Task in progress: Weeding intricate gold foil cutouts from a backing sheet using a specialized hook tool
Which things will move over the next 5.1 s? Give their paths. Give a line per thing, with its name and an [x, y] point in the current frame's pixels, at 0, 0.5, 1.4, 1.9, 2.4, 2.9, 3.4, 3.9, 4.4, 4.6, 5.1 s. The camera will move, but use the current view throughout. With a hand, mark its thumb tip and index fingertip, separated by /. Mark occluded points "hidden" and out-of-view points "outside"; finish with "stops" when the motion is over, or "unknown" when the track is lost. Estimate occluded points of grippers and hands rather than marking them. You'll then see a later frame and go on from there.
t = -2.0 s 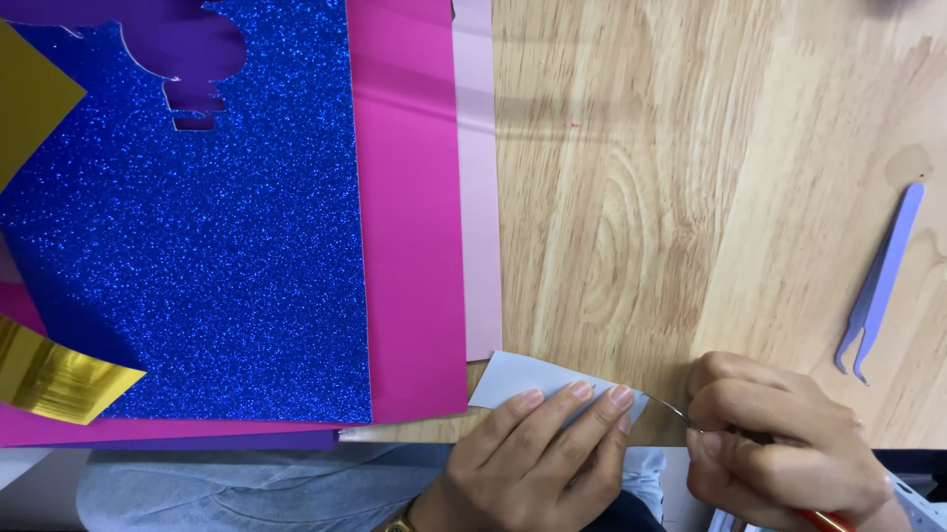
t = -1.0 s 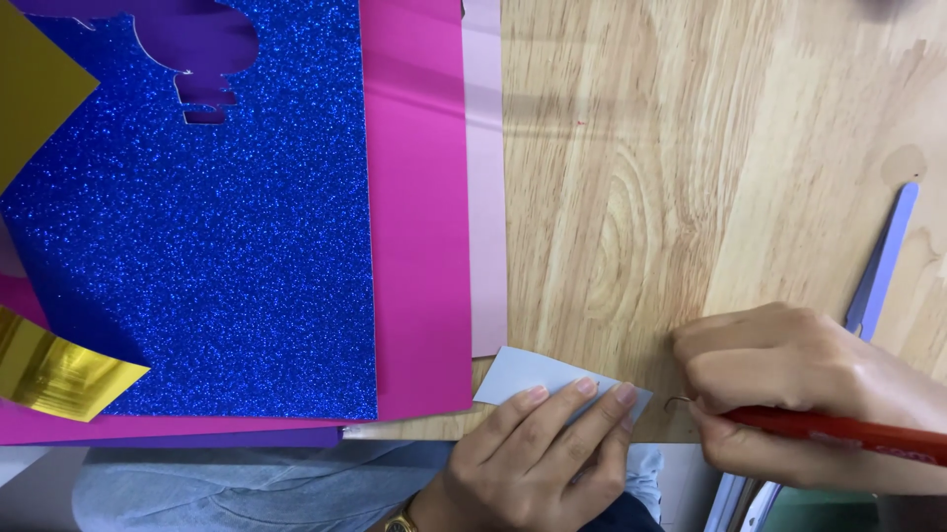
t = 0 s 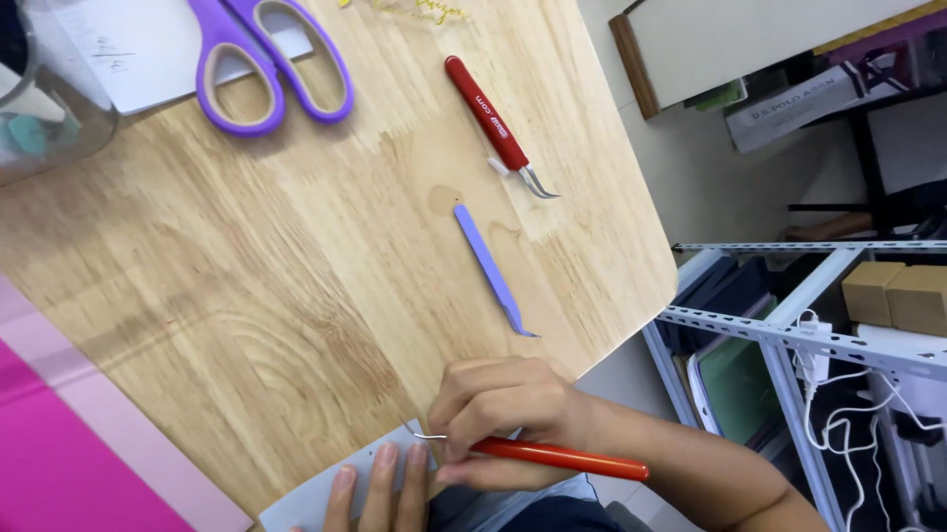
red-handled weeding hook: [536, 452] [547, 438] [521, 430] [521, 432] [506, 417] [491, 381] [457, 384] [438, 382] [468, 388] [486, 374] [450, 385]
small gold foil piece with pale blue backing: [349, 486] [364, 476] [353, 462] [354, 463] [353, 464] [354, 467] [353, 471] [347, 474] [355, 485] [355, 479] [341, 487]
left hand: [439, 470]/[420, 452] [425, 466]/[428, 446] [408, 449]/[402, 441] [410, 448]/[403, 440] [412, 455]/[410, 437] [413, 457]/[413, 438] [413, 468]/[417, 441] [405, 473]/[410, 447] [396, 473]/[407, 479] [410, 493]/[417, 476] [399, 496]/[409, 479]
right hand: [439, 478]/[450, 458] [432, 456]/[468, 439] [430, 421]/[464, 420] [428, 425]/[461, 422] [400, 428]/[461, 410] [402, 424]/[470, 402] [356, 476]/[414, 456] [369, 457]/[407, 438] [408, 459]/[456, 416] [416, 435]/[464, 400] [385, 469]/[430, 437]

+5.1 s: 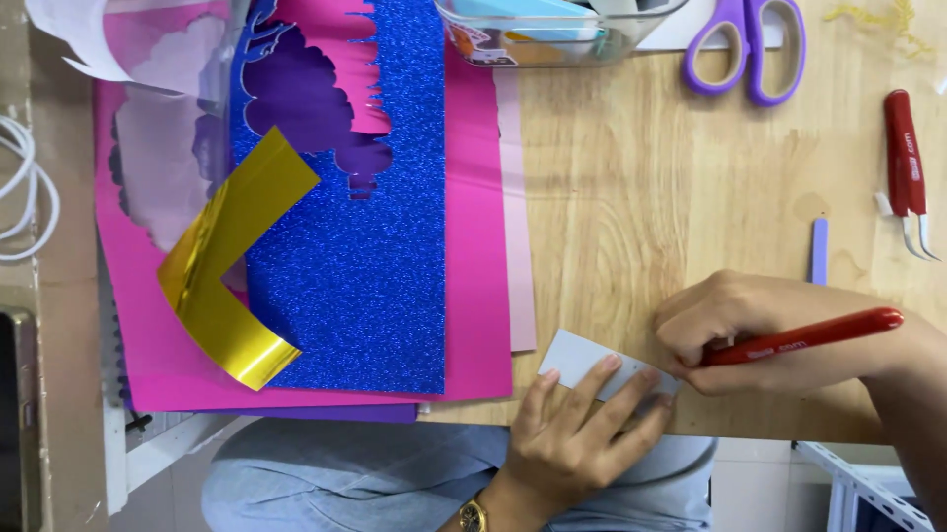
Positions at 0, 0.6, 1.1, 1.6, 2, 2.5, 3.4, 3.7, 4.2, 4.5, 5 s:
red-handled weeding hook: [784, 341] [822, 370] [829, 404] [817, 449] [812, 452] [812, 453] [799, 462] [813, 447] [775, 439] [770, 436] [799, 408]
small gold foil piece with pale blue backing: [607, 372] [604, 357] [606, 349] [606, 348] [605, 347] [605, 346] [617, 345] [612, 342] stops
left hand: [653, 407]/[665, 401] [653, 404]/[656, 393] [673, 381]/[649, 380] [680, 381]/[648, 385] [678, 377]/[649, 380] [676, 383]/[652, 372] [631, 359]/[644, 350] [661, 373]/[650, 357] [655, 368]/[650, 356] stops
right hand: [671, 375]/[734, 372] [688, 352]/[731, 379] [700, 359]/[735, 395] [703, 371]/[724, 407] [702, 376]/[727, 418] [696, 377]/[727, 417] [718, 382]/[752, 416] [720, 385]/[756, 409] [692, 380]/[726, 399] [691, 380]/[722, 397] [692, 365]/[730, 392]

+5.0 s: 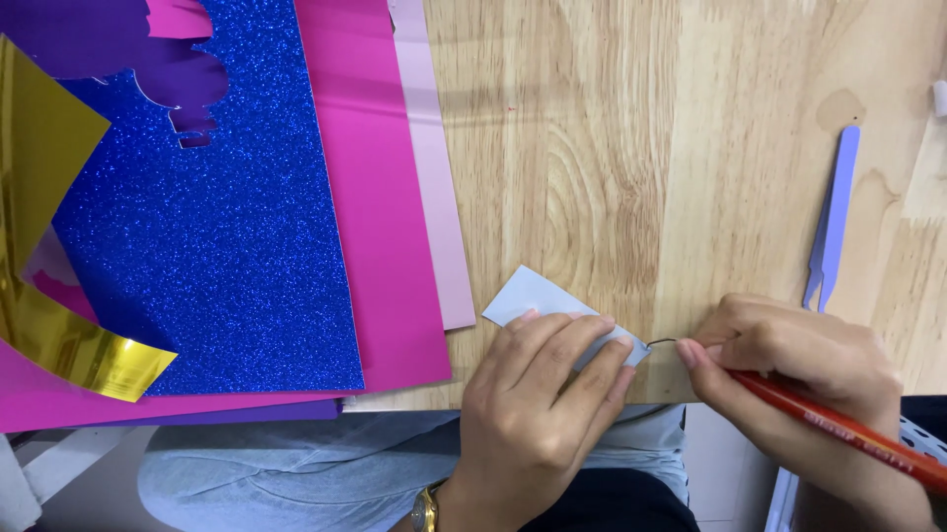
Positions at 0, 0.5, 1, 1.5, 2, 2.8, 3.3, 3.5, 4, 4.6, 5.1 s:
red-handled weeding hook: [814, 415] [817, 401] [821, 411] [800, 449] [787, 444] [806, 440] [797, 427] [802, 419] [806, 428] stops
small gold foil piece with pale blue backing: [567, 325] [566, 323] [569, 320] [565, 318] [562, 314] [552, 310] stops
left hand: [631, 357]/[622, 345] [673, 379]/[624, 356] [647, 353]/[631, 351] [639, 344]/[629, 336] [631, 349]/[622, 340] [614, 349]/[611, 341] [612, 350]/[610, 334] [609, 349]/[610, 338] [596, 347]/[601, 338] [605, 354]/[598, 342] [619, 373]/[597, 365]
right hand: [676, 353]/[723, 389] [679, 337]/[719, 379] [686, 339]/[729, 384] [687, 363]/[720, 400] [683, 353]/[718, 399] [682, 387]/[699, 391] [661, 389]/[679, 384] [663, 380]/[686, 396] [666, 379]/[691, 403] [665, 379]/[690, 406] [661, 379]/[682, 407]

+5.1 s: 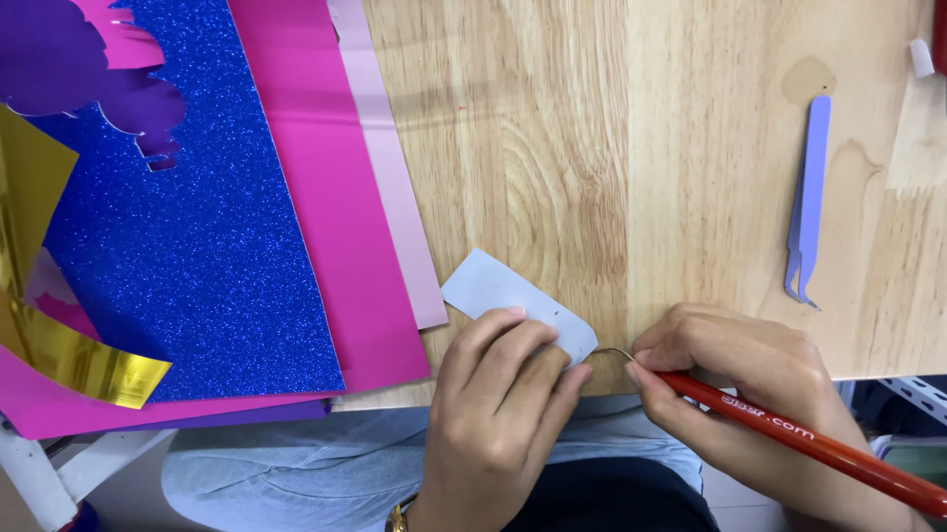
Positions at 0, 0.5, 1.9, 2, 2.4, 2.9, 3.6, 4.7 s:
red-handled weeding hook: [769, 421] [767, 428] [766, 430] [766, 430] [771, 420] [752, 426] [758, 425] [737, 426]
left hand: [585, 364]/[563, 356] [578, 357]/[566, 351] [559, 350]/[556, 332] [557, 351]/[554, 333] [560, 349]/[552, 343] [560, 348]/[556, 342] [571, 346]/[576, 328] [566, 334]/[567, 337]
right hand: [626, 368]/[647, 396] [625, 369]/[646, 397] [625, 368]/[647, 397] [625, 367]/[648, 397] [627, 365]/[647, 390] [627, 366]/[646, 373] [629, 363]/[647, 369] [617, 362]/[636, 374]

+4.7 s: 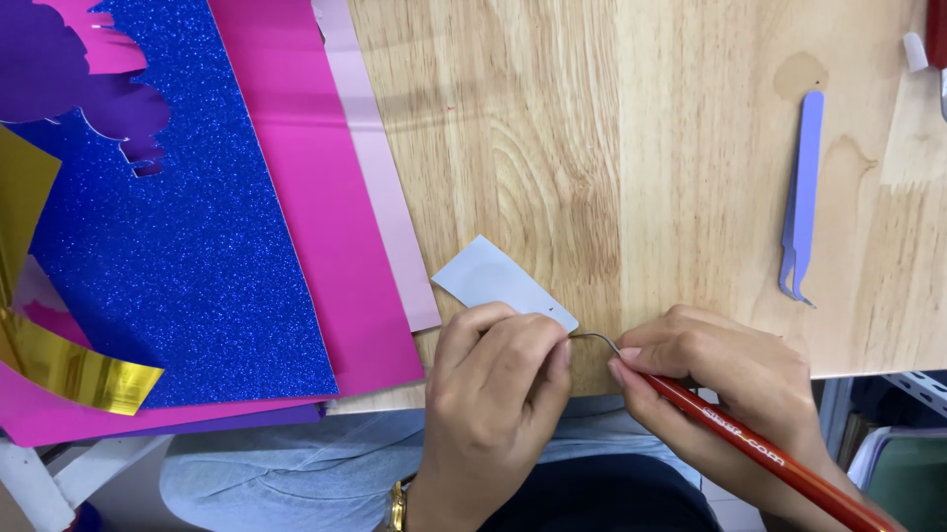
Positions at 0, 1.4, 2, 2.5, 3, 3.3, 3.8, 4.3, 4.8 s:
red-handled weeding hook: [731, 429] [723, 431] [706, 443] [699, 455] [638, 455] [629, 453] [620, 448] stops
small gold foil piece with pale blue backing: [505, 297] [502, 298] [501, 296] [501, 292] [495, 290] [489, 289] [482, 290] stops
left hand: [558, 337]/[559, 341] [552, 343]/[552, 344] [549, 339]/[549, 336] [547, 335]/[547, 335] [539, 335]/[538, 323] [528, 333]/[531, 324] [519, 337]/[530, 328] stops
right hand: [610, 364]/[629, 377] [606, 369]/[626, 376] [608, 365]/[630, 379] [632, 444]/[641, 401] [583, 407]/[607, 414] [582, 405]/[604, 408] [573, 400]/[598, 406] stops

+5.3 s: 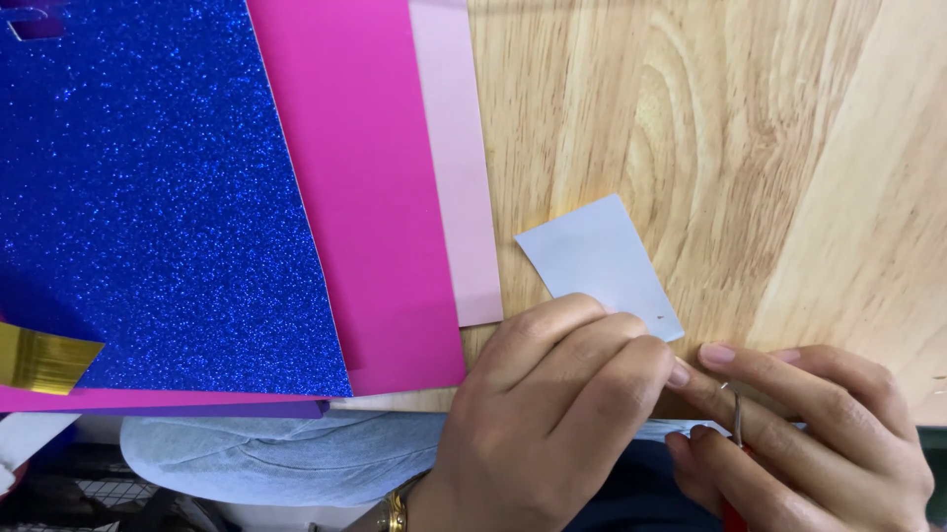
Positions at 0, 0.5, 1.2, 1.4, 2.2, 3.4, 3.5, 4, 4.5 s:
red-handled weeding hook: [734, 505] [736, 505] outside outside outside outside stops
small gold foil piece with pale blue backing: [599, 281] [602, 280] [616, 299] [638, 302] [630, 298] [635, 306] [637, 307] [633, 303] [628, 294]
left hand: [661, 356]/[655, 357] [658, 360]/[655, 353] [714, 414]/[691, 382] [685, 401]/[710, 378] [658, 389]/[695, 371] [632, 372]/[681, 355] [635, 372]/[684, 355] [615, 349]/[682, 339] [586, 335]/[665, 331]
right hand: [677, 430]/[697, 442] [676, 432]/[704, 442] [692, 437]/[720, 454] [702, 445]/[731, 454] [706, 450]/[735, 459] [701, 446]/[735, 462] stops

